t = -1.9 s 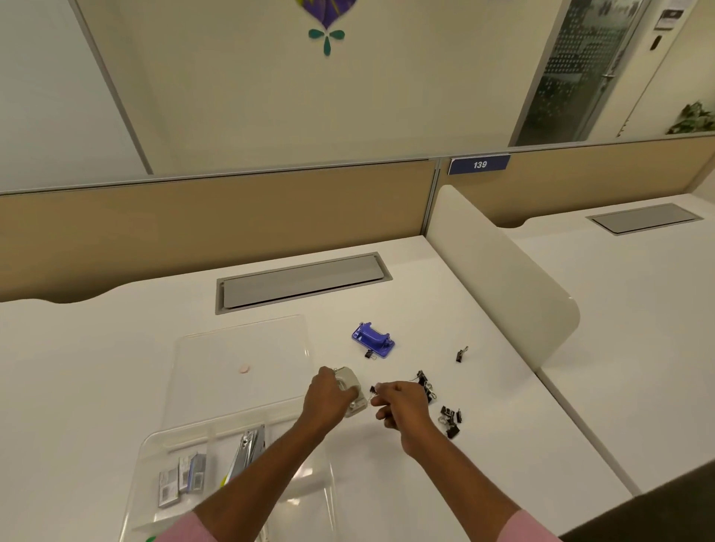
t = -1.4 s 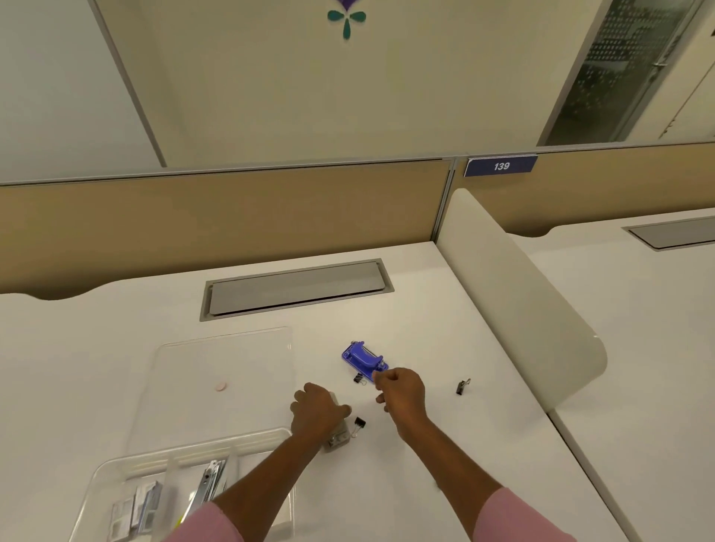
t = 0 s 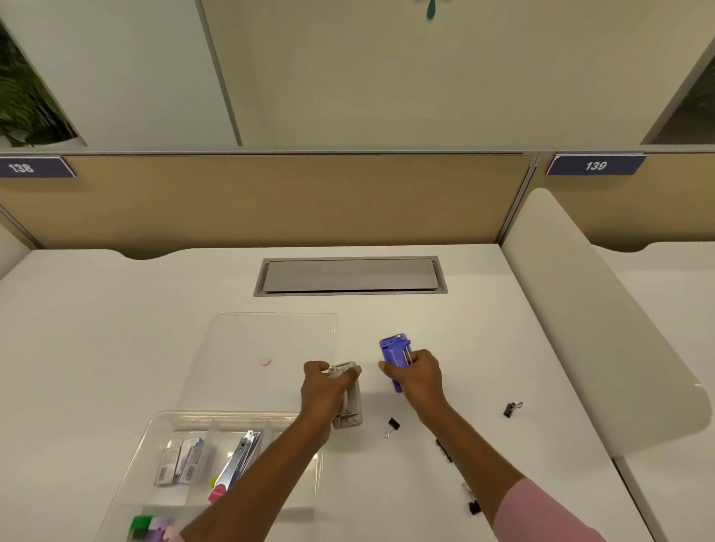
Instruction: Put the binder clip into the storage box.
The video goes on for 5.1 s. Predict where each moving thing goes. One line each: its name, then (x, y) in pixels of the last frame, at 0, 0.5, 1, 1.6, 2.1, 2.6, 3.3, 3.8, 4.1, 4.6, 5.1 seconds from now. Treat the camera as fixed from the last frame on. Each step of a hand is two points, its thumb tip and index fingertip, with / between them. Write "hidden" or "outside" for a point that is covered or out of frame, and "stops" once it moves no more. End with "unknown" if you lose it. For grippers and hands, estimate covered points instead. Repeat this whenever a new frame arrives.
beige hole punch: (347, 394) (293, 448) (283, 455) (268, 472) (270, 467) (266, 469) (271, 460) stops
blue hole punch: (397, 356) (326, 431) (306, 440) (289, 450) (288, 454) (282, 457) (298, 470) stops
bunch of black binder clips: (444, 449) (444, 449) (444, 449) (444, 449) (444, 449) (444, 449) (444, 449) (444, 449) (444, 449) (452, 434) (445, 429)
left hand: (356, 365)/(331, 367) (304, 416)/(285, 416) (294, 421)/(276, 415) (286, 441)/(283, 435) (273, 442)/(275, 438) (274, 431)/(279, 432) (304, 417)/(294, 434) (364, 403)/(355, 415) (395, 421)/(385, 407) (396, 431)/(393, 414) (382, 434)/(388, 418)
right hand: (378, 364)/(400, 371) (302, 448)/(323, 435) (275, 455)/(302, 448) (271, 462)/(289, 463) (263, 469)/(294, 451) (268, 470)/(294, 447) (292, 456)/(310, 434) (370, 444)/(380, 440) (427, 445)/(432, 442) (444, 442)/(468, 417) (441, 438)/(450, 421)

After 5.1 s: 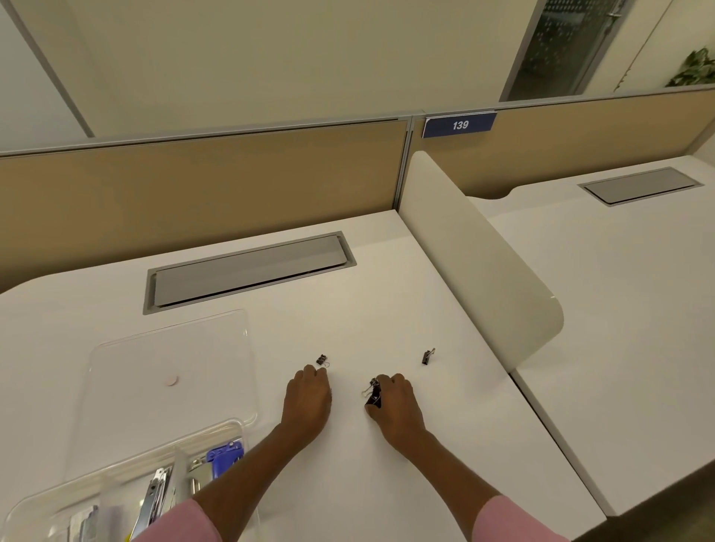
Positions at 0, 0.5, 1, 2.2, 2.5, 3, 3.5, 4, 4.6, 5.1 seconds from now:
bunch of black binder clips: (374, 392) (379, 390) (376, 391) (444, 426) (445, 441) (433, 433) (426, 432) (434, 437) (436, 425) (441, 395)
small bunch of black binder clips: (408, 442) (408, 442) (408, 442) (408, 442) (414, 439) (411, 432) (399, 415) (404, 419) stops
left hand: (317, 416)/(320, 400) (329, 361)/(306, 369) (326, 386)/(312, 376) (427, 447)/(400, 405) (426, 462)/(402, 421) (410, 428)/(401, 418) (401, 419)/(386, 409) (393, 411)/(385, 406) (399, 404)/(396, 404) (415, 420)/(390, 403)
right hand: (371, 402)/(377, 384) (375, 396)/(382, 383) (377, 384)/(376, 382) (434, 404)/(432, 406) (434, 415)/(440, 432) (410, 427)/(427, 439) (418, 430)/(422, 440) (425, 421)/(423, 428) (428, 392)/(427, 406) (430, 366)/(439, 386)

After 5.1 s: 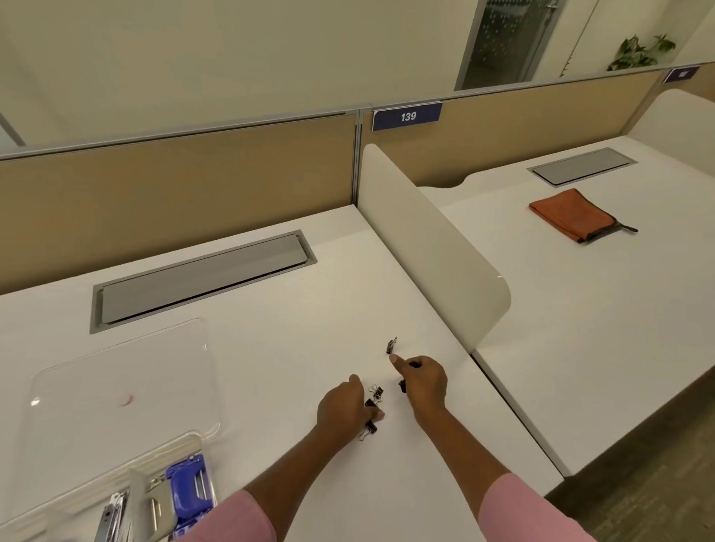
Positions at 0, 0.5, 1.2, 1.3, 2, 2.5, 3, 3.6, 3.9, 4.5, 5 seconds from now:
black binder clip: (390, 346) (397, 343) (401, 373) (401, 382) hidden hidden hidden hidden hidden hidden hidden
bunch of black binder clips: (404, 382) (394, 361) (394, 397) (395, 406) (378, 399) (400, 421) (400, 426) (364, 423) (306, 449) (243, 525) (241, 519)
small bunch of black binder clips: (372, 408) (368, 407) (360, 414) (362, 419) (369, 423) (369, 426) (374, 424) (307, 416) (239, 457) (187, 524) (207, 512)
left hand: (381, 409)/(356, 396) (364, 402)/(356, 393) (362, 420)/(350, 405) (367, 427)/(353, 410) (366, 430)/(363, 413) (363, 426)/(368, 423) (372, 424)/(366, 424) (316, 416)/(318, 422) (238, 467)/(245, 465) outside outside
right hand: (392, 355)/(402, 373) (379, 339)/(400, 342) (386, 379)/(397, 387) (388, 392)/(395, 395) (375, 400)/(377, 405) (387, 402)/(401, 420) (386, 404)/(403, 426) (340, 409)/(347, 422) (262, 453)/(270, 460) outside outside

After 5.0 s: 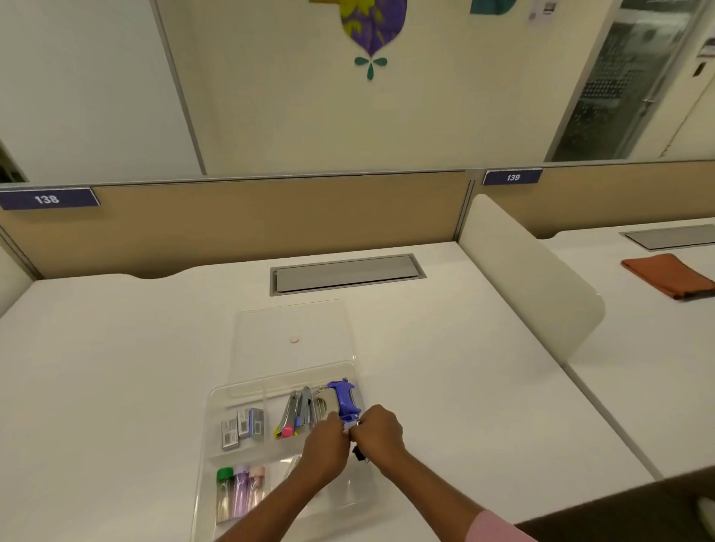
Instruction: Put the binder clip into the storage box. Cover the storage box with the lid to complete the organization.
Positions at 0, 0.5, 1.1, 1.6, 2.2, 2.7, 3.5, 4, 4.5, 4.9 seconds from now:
clear plastic lid: (294, 339) (294, 339) (294, 339) (294, 339) (294, 339) (296, 325) (294, 304) (300, 348) (305, 388) (306, 407)
bunch of black binder clips: (359, 450) (355, 465) (357, 454) stops
small bunch of black binder clips: (336, 435) (347, 435) (354, 428) stops
left hand: (342, 427)/(342, 427) (338, 441)/(348, 425) (309, 443)/(294, 413) (306, 432)/(283, 397) (298, 357)/(284, 347) (260, 337)/(234, 336) (197, 305)/(235, 310) (243, 337)/(239, 344) (252, 379)/(233, 372) (248, 401)/(232, 393)
right hand: (351, 433)/(356, 432) (353, 426)/(348, 431) (338, 412)/(332, 407) (344, 416)/(335, 413) (339, 336)/(342, 347) (332, 325)/(347, 320) (359, 277)/(349, 296) (365, 326)/(357, 326) (358, 374)/(360, 355) (353, 397)/(357, 368)

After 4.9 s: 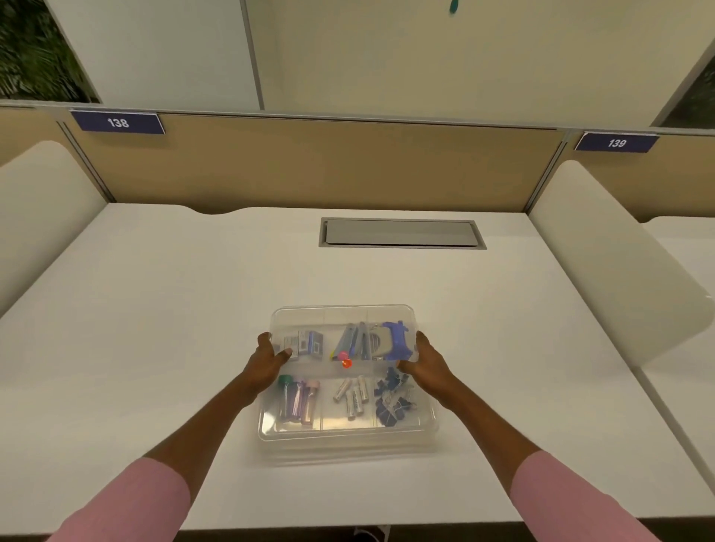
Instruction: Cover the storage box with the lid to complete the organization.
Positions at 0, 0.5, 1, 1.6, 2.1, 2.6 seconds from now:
clear plastic lid: (346, 363) (347, 362) (348, 365) (350, 371) (351, 354) (350, 349)
clear compartment storage box: (346, 380) (346, 380) (348, 378) (351, 379) (350, 364) (348, 362)
bunch of black binder clips: (392, 407) (392, 407) (395, 406) (403, 408) (394, 390) hidden
left hand: (291, 347)/(276, 336) (293, 347)/(281, 333) (305, 342)/(278, 315) (317, 322)/(298, 296) (330, 329)/(310, 300) (333, 373)/(315, 339)
right hand: (395, 363)/(403, 334) (394, 363)/(412, 336) (381, 340)/(413, 321) (372, 320)/(388, 298) (367, 320)/(383, 299) (372, 373)/(391, 342)

